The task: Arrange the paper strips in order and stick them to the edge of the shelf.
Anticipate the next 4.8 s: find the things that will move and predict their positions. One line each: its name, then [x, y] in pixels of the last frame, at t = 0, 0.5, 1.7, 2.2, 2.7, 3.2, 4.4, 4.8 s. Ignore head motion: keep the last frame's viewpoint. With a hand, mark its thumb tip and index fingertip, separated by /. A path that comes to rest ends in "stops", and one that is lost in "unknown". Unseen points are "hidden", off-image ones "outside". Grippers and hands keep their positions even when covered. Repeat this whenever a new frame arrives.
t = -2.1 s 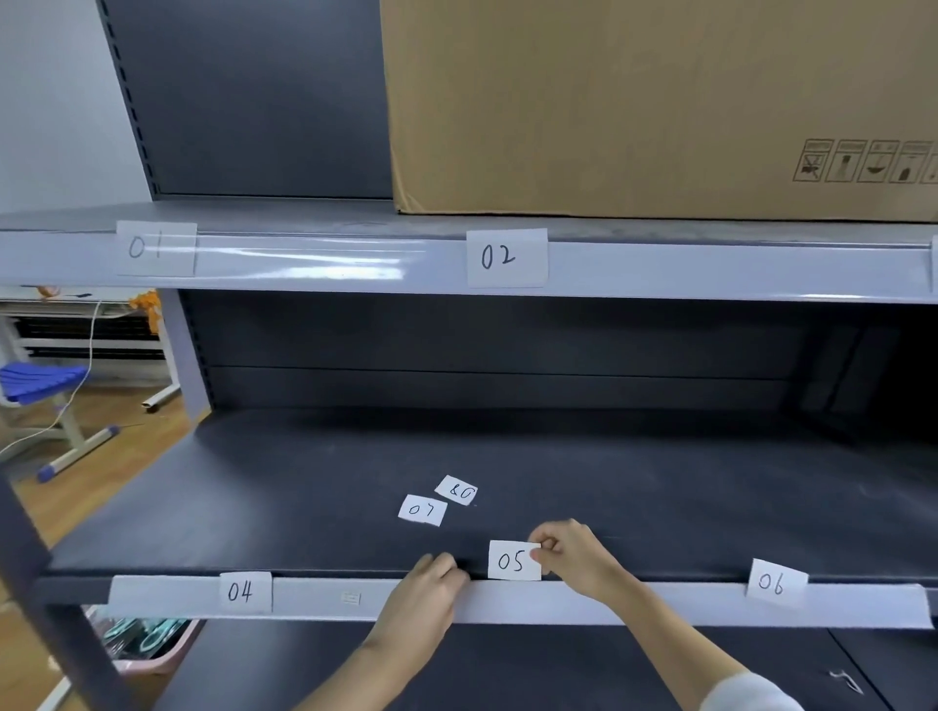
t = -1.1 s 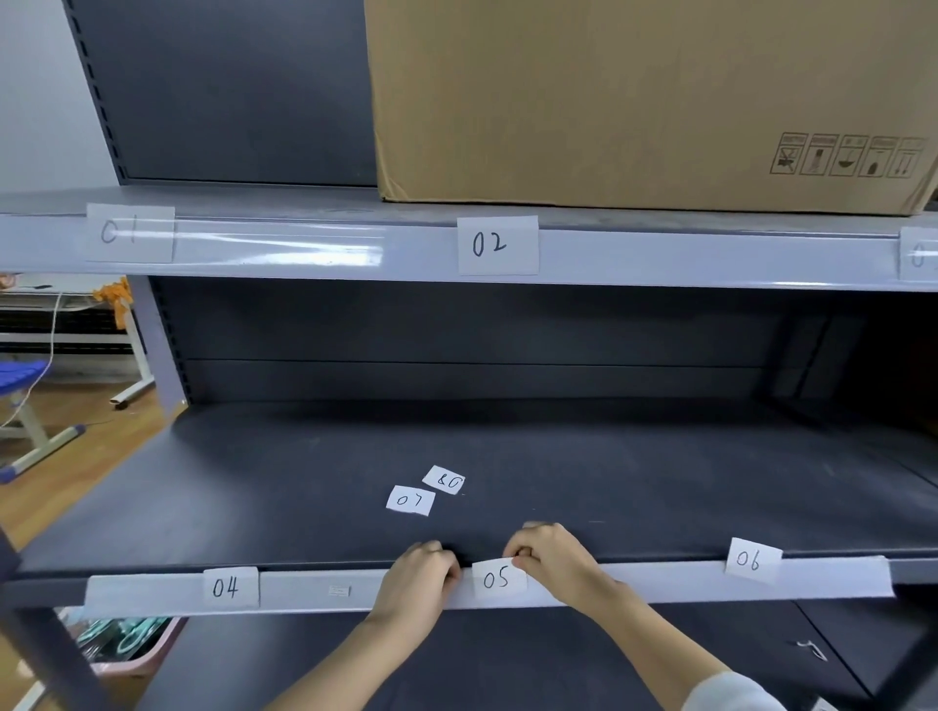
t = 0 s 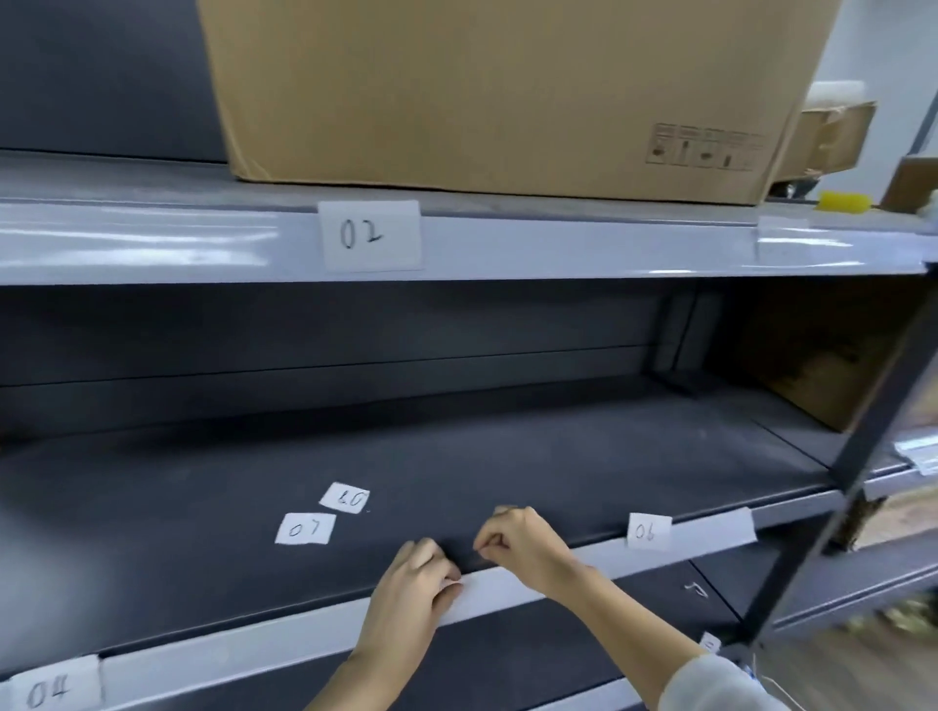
white paper label 06: [649, 532] [649, 532] [698, 524] [693, 535] [697, 534] [713, 538] hidden hidden
left hand: [455, 614]/[456, 598] [624, 550]/[631, 552] [612, 572]/[624, 563] [622, 577]/[628, 571] [622, 581]/[630, 571] [593, 584]/[605, 555] [287, 550]/[284, 500] [301, 541]/[306, 482]
right hand: [489, 540]/[475, 545] [661, 493]/[648, 493] [688, 500]/[679, 510] [690, 511]/[688, 523] [694, 512]/[688, 526] [674, 514]/[667, 516] [369, 509]/[372, 497] [347, 504]/[363, 469]

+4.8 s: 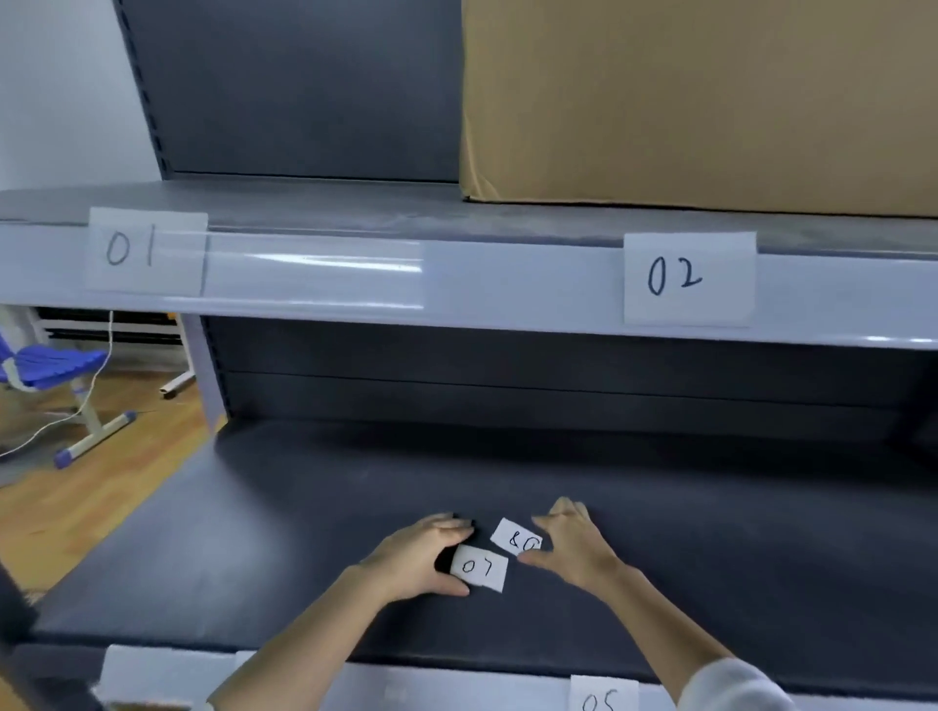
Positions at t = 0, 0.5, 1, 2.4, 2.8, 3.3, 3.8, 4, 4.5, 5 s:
white paper label 07: [479, 567] [478, 555] [471, 572] outside outside outside outside outside outside outside
white paper label 08: [516, 538] [513, 531] [549, 573] outside outside outside outside outside outside outside
left hand: [469, 580]/[475, 512] [473, 563]/[475, 527] [469, 580]/[467, 543] outside outside outside outside outside outside outside/[358, 706]
right hand: [517, 548]/[531, 509] [520, 538]/[526, 510] [557, 582]/[562, 566] outside outside outside outside outside outside outside

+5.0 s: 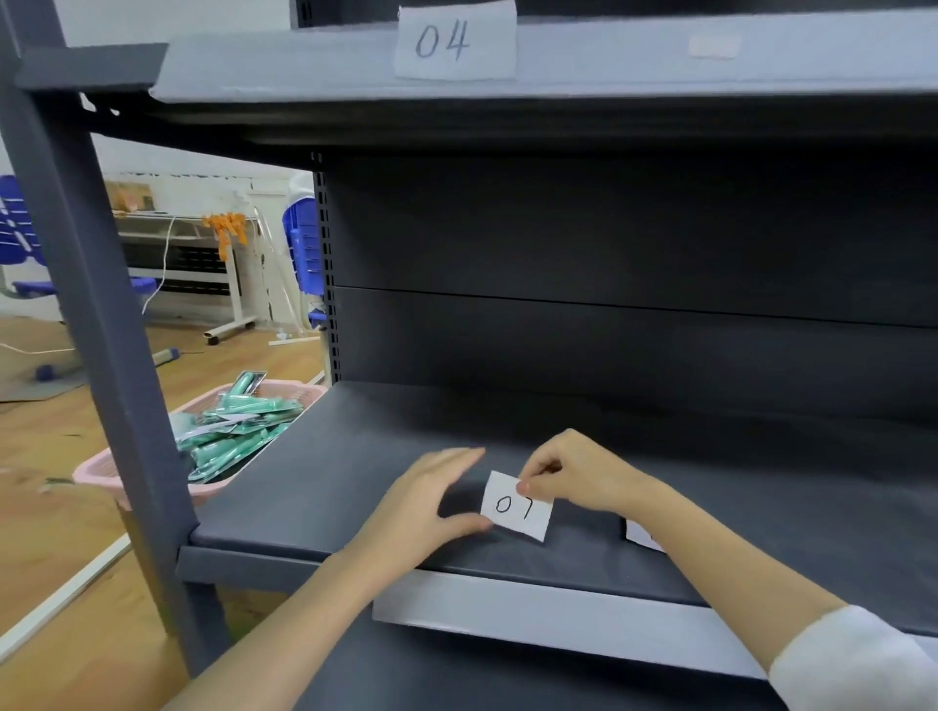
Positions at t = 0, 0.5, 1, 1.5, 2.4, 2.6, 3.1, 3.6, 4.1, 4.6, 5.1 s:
white paper label 07: [516, 506] [476, 551] [469, 582] [462, 591] [461, 600] stops
white paper label 08: [643, 535] [643, 535] [643, 535] [643, 535] [643, 535] [643, 535] [666, 535] [730, 516] [923, 602] outside outside
left hand: [491, 502]/[488, 443] [432, 585]/[448, 570] [432, 597]/[435, 590] [421, 591]/[431, 574] [429, 578]/[435, 580] [499, 569]/[496, 575] [655, 632]/[669, 653] [633, 648]/[660, 633] [872, 599]/[889, 590] [872, 597]/[871, 595] [793, 688]/[849, 676]
right hand: [517, 484]/[514, 494] [470, 523]/[473, 534] [469, 548]/[462, 560] [470, 556]/[462, 560] [480, 555]/[470, 555] [583, 495]/[581, 499] [641, 529]/[642, 538] [737, 491]/[723, 491] [917, 591]/[909, 583] outside [909, 603]/[916, 607]

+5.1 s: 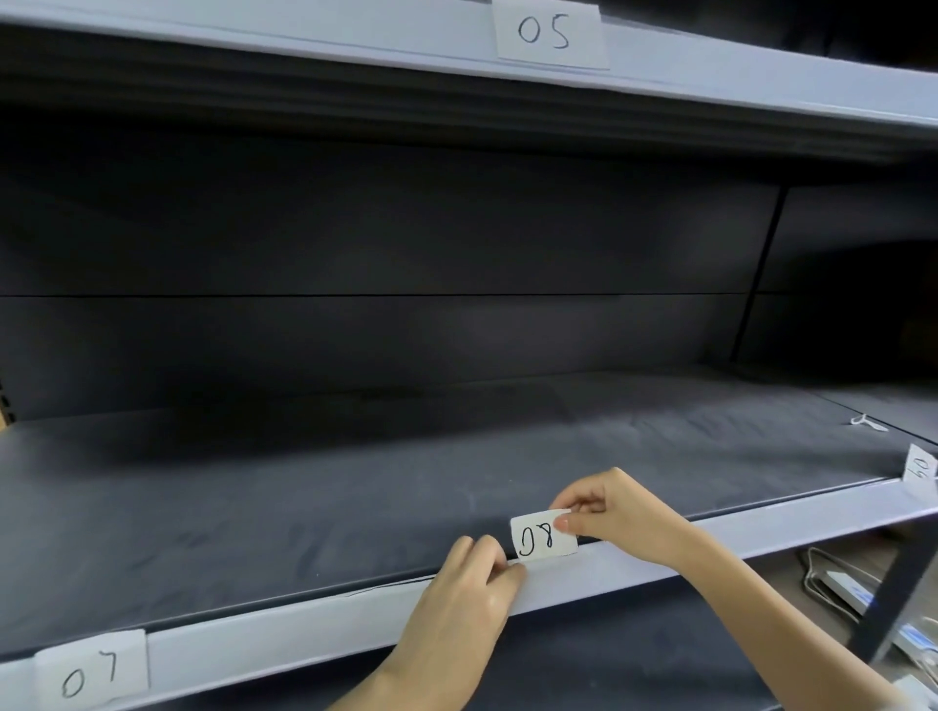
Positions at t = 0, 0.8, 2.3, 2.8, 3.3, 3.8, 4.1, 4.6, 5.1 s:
white paper label 08: [544, 535] [534, 573] [465, 570] stops
white paper label 09: [919, 471] [919, 471] [919, 471] [904, 477] [888, 482] [895, 480] [863, 491] [856, 487] [857, 498]
left hand: [477, 625]/[508, 600] [474, 604]/[481, 610] unknown
right hand: [551, 522]/[547, 525] [543, 543]/[530, 551] [734, 500]/[712, 494] [928, 462]/[931, 466] [895, 471]/[899, 468] [900, 458]/[890, 460] [854, 467]/[821, 449] [875, 461]/[856, 464] [876, 465]/[854, 473]

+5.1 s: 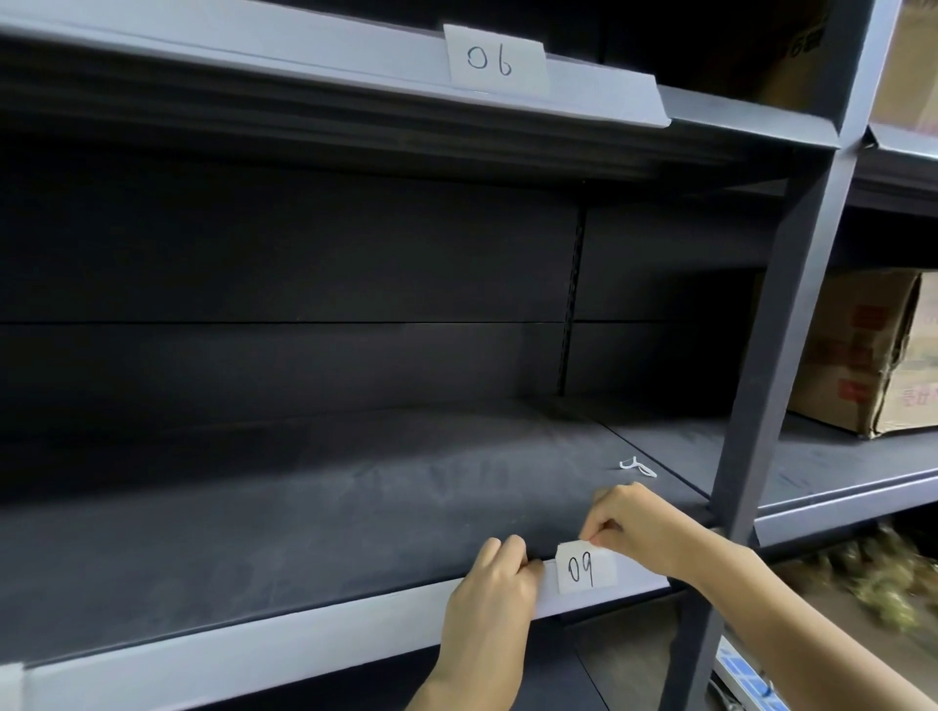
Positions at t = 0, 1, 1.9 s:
right hand: [596, 523]/[578, 534] [593, 630]/[577, 549] [593, 631]/[576, 551]

